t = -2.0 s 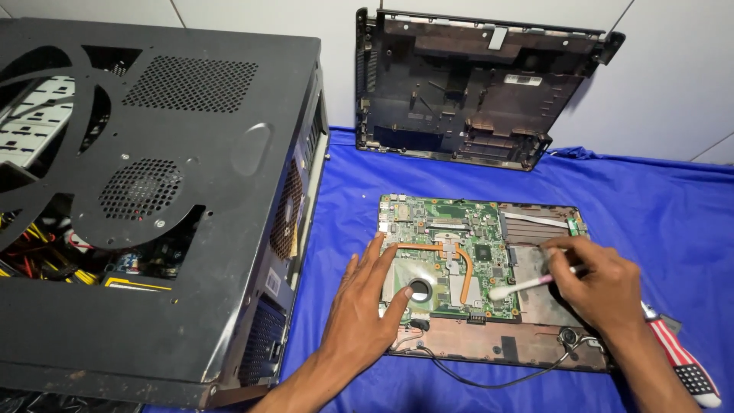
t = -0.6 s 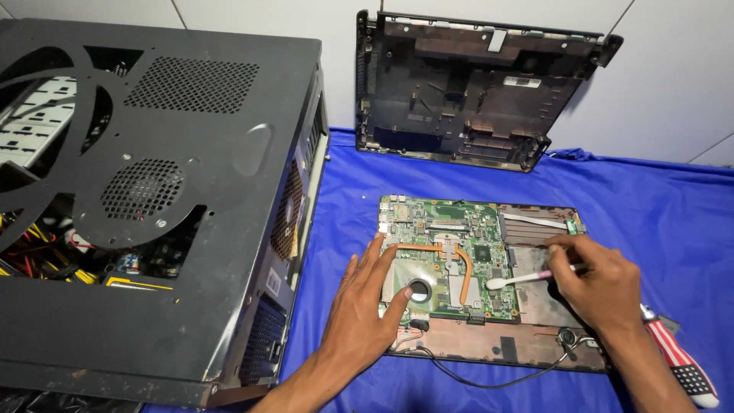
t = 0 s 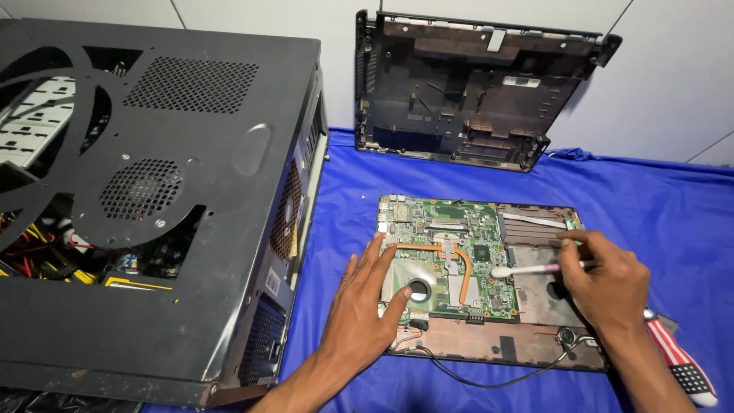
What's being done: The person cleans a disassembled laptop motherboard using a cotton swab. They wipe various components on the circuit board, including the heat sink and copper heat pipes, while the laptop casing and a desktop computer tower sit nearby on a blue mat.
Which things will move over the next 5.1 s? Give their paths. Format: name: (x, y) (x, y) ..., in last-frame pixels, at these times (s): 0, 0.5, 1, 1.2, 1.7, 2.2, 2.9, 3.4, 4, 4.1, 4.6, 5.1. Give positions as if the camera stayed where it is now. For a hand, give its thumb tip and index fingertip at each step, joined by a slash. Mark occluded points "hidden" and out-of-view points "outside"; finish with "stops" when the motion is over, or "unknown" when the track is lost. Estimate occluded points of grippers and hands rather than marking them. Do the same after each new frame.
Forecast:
pink and white toothbrush: (544, 268) (539, 273) (535, 276) (530, 276) (527, 269) (525, 268) (536, 275) (538, 272) (540, 259) (534, 265) (510, 250) (508, 257)
right hand: (571, 243)/(565, 238) (561, 246)/(555, 242) (550, 250)/(546, 248) (536, 261)/(542, 254) (533, 259)/(546, 258) (529, 267)/(545, 262) (543, 275)/(555, 272) (546, 270)/(559, 268) (558, 259)/(563, 255) (568, 277)/(560, 261) (524, 281)/(516, 257) (514, 285)/(509, 270)

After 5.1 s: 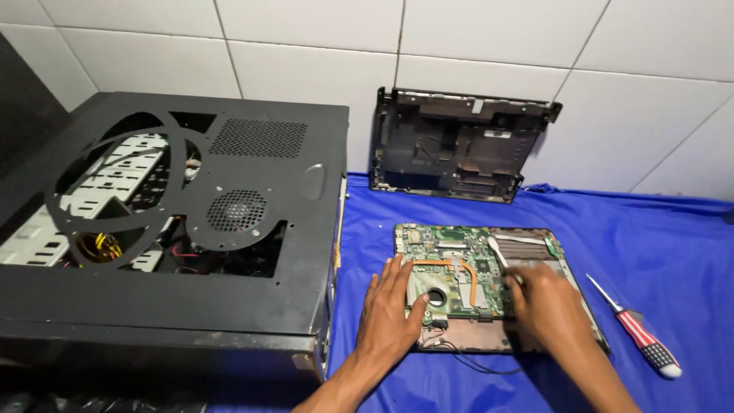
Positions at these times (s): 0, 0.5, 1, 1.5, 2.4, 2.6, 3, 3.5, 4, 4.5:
pink and white toothbrush: (503, 262) (509, 262) (509, 256) (524, 242) (513, 263) (519, 254) (507, 268) (492, 260) (468, 275) (449, 284)
left hand: (424, 296)/(410, 260) (425, 295)/(412, 260) (427, 290)/(417, 256) (427, 287)/(410, 260) (420, 280)/(413, 257) (425, 282)/(415, 259) (407, 278)/(408, 254) (405, 276)/(405, 257) (404, 280)/(404, 263) (401, 284)/(401, 266)
right hand: (511, 283)/(506, 272) (523, 280)/(515, 269) (529, 279)/(518, 265) (557, 254)/(535, 246) (538, 261)/(527, 263) (542, 259)/(534, 255) (530, 278)/(521, 270) (516, 268)/(508, 262) (495, 283)/(485, 279) (465, 312)/(454, 291)

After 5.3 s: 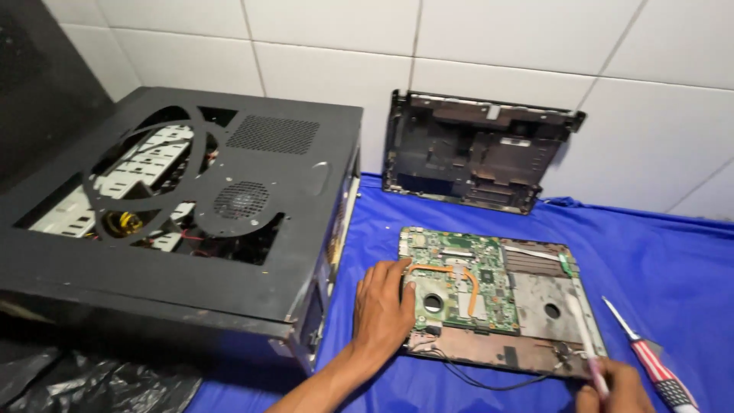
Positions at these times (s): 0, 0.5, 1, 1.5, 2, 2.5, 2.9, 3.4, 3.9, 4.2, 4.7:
pink and white toothbrush: (588, 348) (641, 358) (638, 307) (531, 227) (532, 277) (526, 337) (526, 343) (511, 342) (501, 347) (536, 365) (517, 358)
opened laptop with exposed motherboard: (494, 298) (495, 299) (510, 306) (461, 286) (455, 283) (457, 270) stops
left hand: (409, 286)/(409, 260) (469, 242)/(445, 228) (480, 253)/(446, 246) (411, 272)/(389, 275) (409, 286)/(393, 272) (454, 358)/(464, 313) (454, 353)/(463, 310) (453, 354)/(460, 309) (453, 354)/(461, 308) (450, 354)/(459, 310) (438, 353)/(451, 313)
right hand: (593, 387)/(594, 365) (610, 374)/(611, 370) (603, 324)/(602, 315) (514, 252)/(514, 243) (545, 291)/(526, 275) (541, 334)/(537, 329) (540, 342)/(545, 339) (522, 343)/(526, 335) (512, 348)/(525, 341) (557, 364)/(556, 361) (535, 364)/(534, 359)

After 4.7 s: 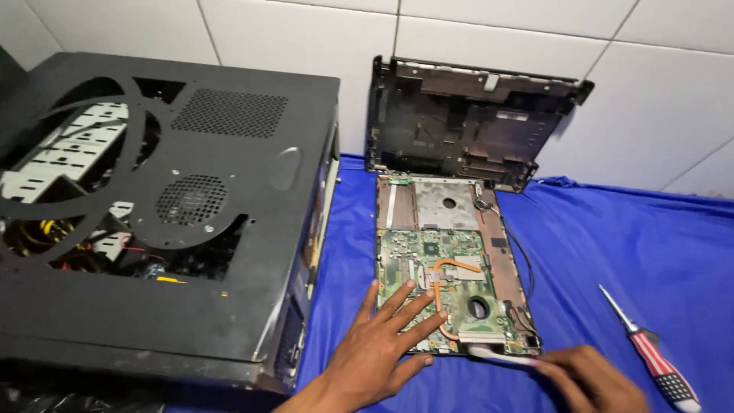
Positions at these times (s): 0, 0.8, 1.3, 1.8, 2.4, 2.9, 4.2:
pink and white toothbrush: (516, 359) (508, 359) (513, 360) (510, 363) (504, 362) (534, 361) (524, 365)
right hand: (536, 365)/(534, 360) (527, 362)/(524, 358) (532, 359)/(533, 358) (526, 361)/(527, 360) (522, 359)/(524, 354) (557, 358)/(554, 357) (545, 372)/(539, 371)

